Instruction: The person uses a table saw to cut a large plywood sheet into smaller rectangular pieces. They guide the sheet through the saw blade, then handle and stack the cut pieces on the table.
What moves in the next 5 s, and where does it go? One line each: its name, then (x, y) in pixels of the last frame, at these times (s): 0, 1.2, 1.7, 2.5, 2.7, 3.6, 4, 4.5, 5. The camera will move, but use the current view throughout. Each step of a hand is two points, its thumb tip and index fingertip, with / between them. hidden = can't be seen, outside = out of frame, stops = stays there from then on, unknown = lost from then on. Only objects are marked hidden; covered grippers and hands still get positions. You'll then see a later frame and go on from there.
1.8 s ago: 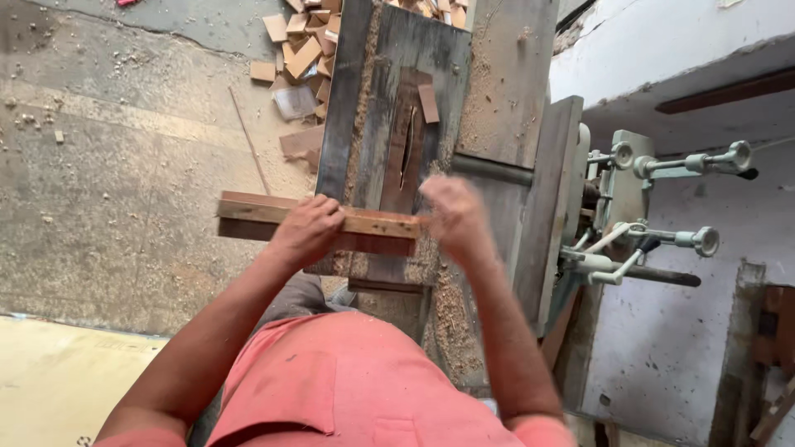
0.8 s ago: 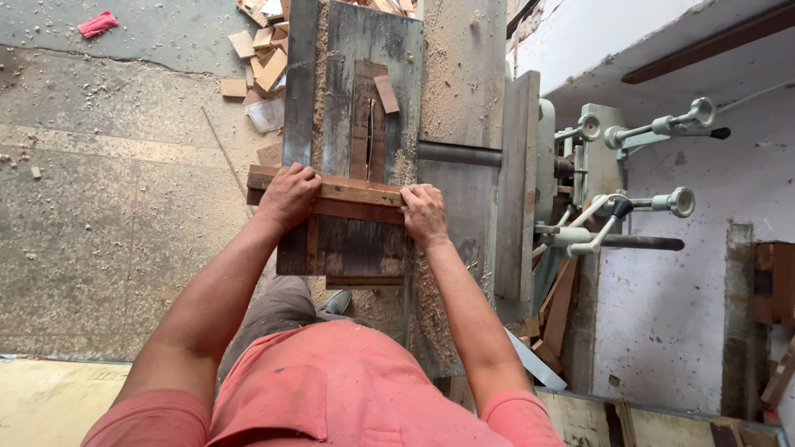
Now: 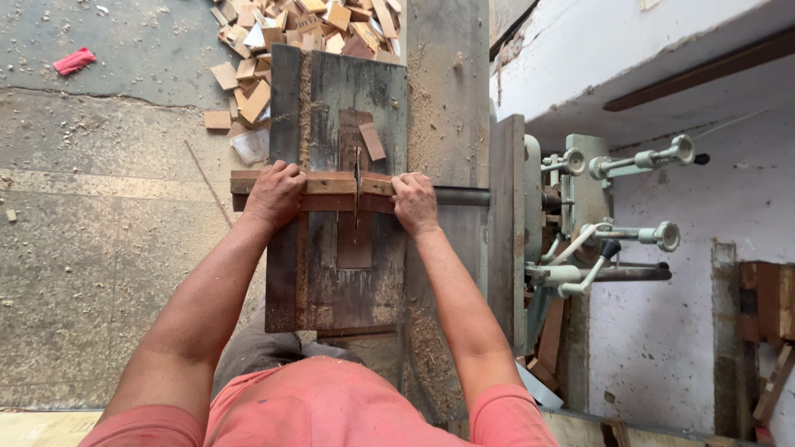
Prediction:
short wooden batten with plywood strip: (325, 190) (348, 272) (357, 235) (357, 266) (354, 304) (363, 243) (363, 214) (385, 149) hidden
left hand: (295, 194)/(299, 184) (304, 276)/(307, 263) (317, 236)/(321, 226) (307, 270)/(317, 253) (302, 312)/(308, 295) (320, 243)/(325, 232) (319, 213)/(326, 203) (311, 128)/(304, 124) (360, 200)/(354, 189)
right hand: (392, 197)/(394, 184) (383, 280)/(384, 260) (389, 242)/(393, 229) (400, 276)/(400, 261) (402, 315)/(404, 304) (395, 251)/(399, 236) (397, 221)/(400, 210) (413, 147)/(416, 145) (395, 232)/(407, 222)

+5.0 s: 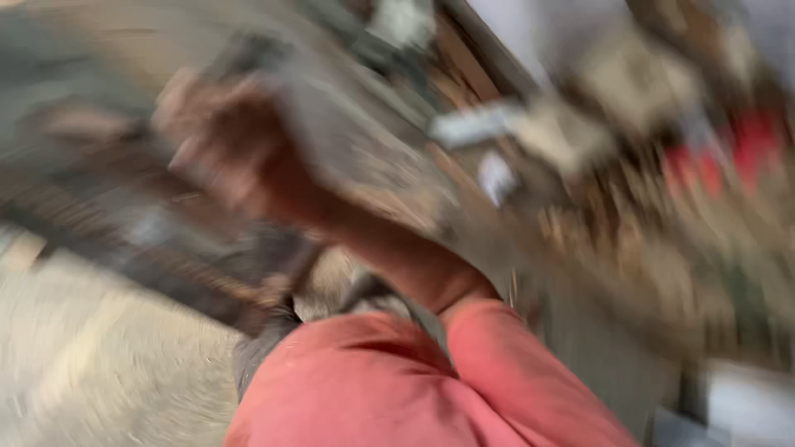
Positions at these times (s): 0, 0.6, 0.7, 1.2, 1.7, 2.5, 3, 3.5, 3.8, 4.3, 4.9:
patched plywood panel with long batten: hidden (522, 327) (522, 327) (522, 327) (522, 327) (568, 352) (597, 263) (417, 225) (377, 273) (337, 253) (301, 226)
left hand: (134, 174)/(114, 174) (485, 293)/(492, 286) (491, 288)/(496, 281) (486, 320)/(489, 310) (479, 348)/(477, 339) (558, 356)/(575, 341) (582, 311)/(581, 304) (453, 311)/(450, 302) (407, 341)/(402, 333) (352, 316)/(349, 309) (312, 290)/(312, 285)
right hand: (206, 159)/(197, 139) (474, 332)/(477, 319) (489, 351)/(491, 342) (513, 407)/(509, 409) (555, 358)/(546, 358) (601, 382)/(602, 385) (659, 360)/(674, 351) (528, 357)/(506, 344) (494, 361)/(488, 344) (441, 342)/(442, 333) (403, 317)/(407, 305)

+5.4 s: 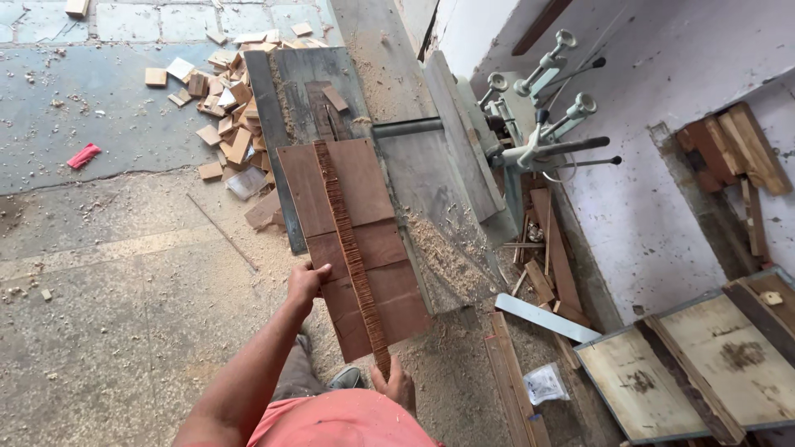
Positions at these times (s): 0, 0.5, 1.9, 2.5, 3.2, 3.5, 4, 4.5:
patched plywood panel with long batten: (352, 246) (345, 226) (320, 152) (313, 137) (302, 99) (301, 83) (283, 60) (236, 43)
left hand: (331, 260)/(331, 264) (323, 237)/(320, 244) (301, 149)/(293, 159) (293, 122)/(288, 131) (285, 91)/(280, 97) (281, 75)/(276, 81) (267, 46)/(262, 51) (204, 29)/(208, 29)
right hand: (372, 365)/(384, 360) (364, 339)/(373, 342) (336, 249)/(355, 246) (333, 240)/(347, 245) (321, 203)/(334, 207) (314, 182)/(327, 188) (289, 150)/(302, 158) (256, 149)/(276, 148)

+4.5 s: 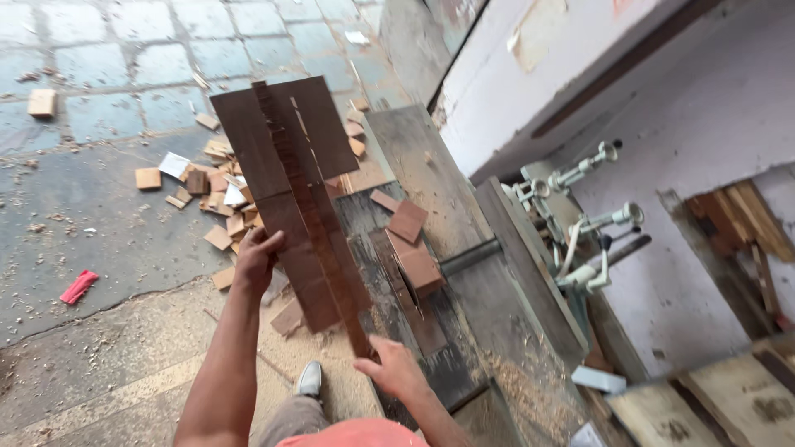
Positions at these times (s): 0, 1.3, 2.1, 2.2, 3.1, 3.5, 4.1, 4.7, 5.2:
patched plywood panel with long batten: (296, 205) (289, 437) (401, 434) (400, 432) (415, 425) (419, 434) (467, 399) outside outside
long rectangular plywood offcut: (323, 127) (252, 227) hidden hidden hidden hidden (185, 242) stops
left hand: (285, 225)/(285, 220) outside (396, 419)/(379, 415) (392, 412)/(372, 406) outside outside outside outside outside
right hand: (360, 353)/(372, 338) (404, 325)/(398, 292) (499, 393)/(495, 378) (497, 387)/(493, 373) (531, 376)/(534, 371) (531, 364)/(525, 353) (515, 394)/(504, 390) outside outside

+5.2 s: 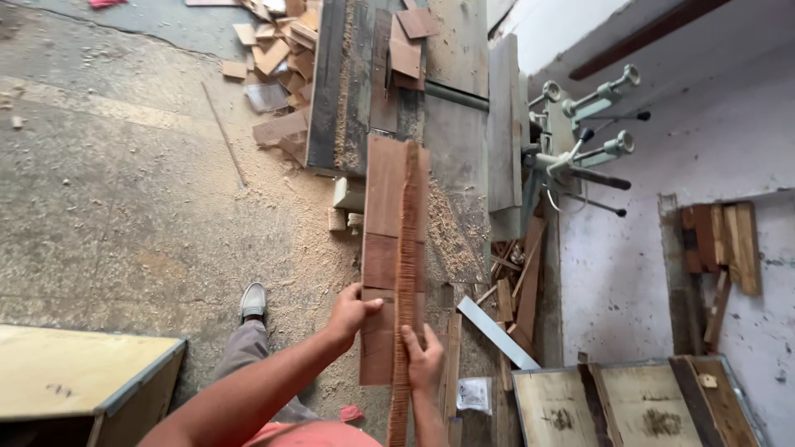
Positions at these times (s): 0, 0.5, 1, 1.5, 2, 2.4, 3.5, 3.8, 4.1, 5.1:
patched plywood panel with long batten: (395, 261) (397, 264) (382, 264) (398, 210) (307, 201) (302, 196) (310, 133) (294, 132) (292, 142) (293, 102)
left hand: (380, 303)/(380, 290) (382, 306)/(382, 295) (372, 303)/(370, 290) (345, 281)/(350, 278) (281, 219)/(298, 203) (263, 212)/(302, 200) (239, 133)/(291, 127) (254, 140)/(291, 136) (250, 158)/(290, 149) (246, 107)/(293, 106)
right hand: (405, 330)/(404, 324) (408, 336)/(411, 330) (395, 327)/(394, 328) (403, 317)/(398, 305) (472, 279)/(482, 270) (424, 225)/(433, 223) (445, 168)/(439, 164) (421, 181)/(426, 171) (409, 188)/(420, 177) (404, 164)/(411, 148)

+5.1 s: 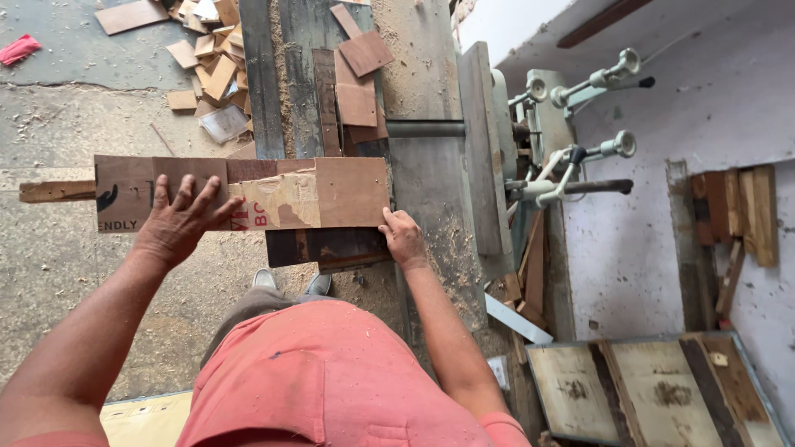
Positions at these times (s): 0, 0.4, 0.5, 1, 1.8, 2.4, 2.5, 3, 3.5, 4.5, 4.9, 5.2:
patched plywood panel with long batten: (242, 194) (242, 182) (240, 178) (238, 159) (233, 121) (228, 98) (227, 92) (222, 36) (227, 55) (256, 252) (253, 251) (252, 236)
left hand: (193, 214)/(244, 197) (207, 201)/(241, 177) (206, 198)/(239, 174) (204, 181)/(235, 158) (200, 138)/(233, 117) (197, 116)/(229, 94) (197, 111)/(228, 87) (184, 33)/(203, 33) (124, 57)/(123, 60) (223, 233)/(220, 218) (238, 281)/(245, 245) (234, 251)/(236, 241)
right hand: (379, 225)/(384, 206) (381, 210)/(384, 193) (381, 207)/(383, 189) (378, 193)/(381, 176) (375, 157)/(377, 140) (373, 134)/(373, 118) (372, 127)/(372, 112) (371, 49)/(369, 36) (402, 34)/(404, 42) (376, 257)/(373, 239) (377, 254)/(374, 235) (375, 232)/(371, 213)

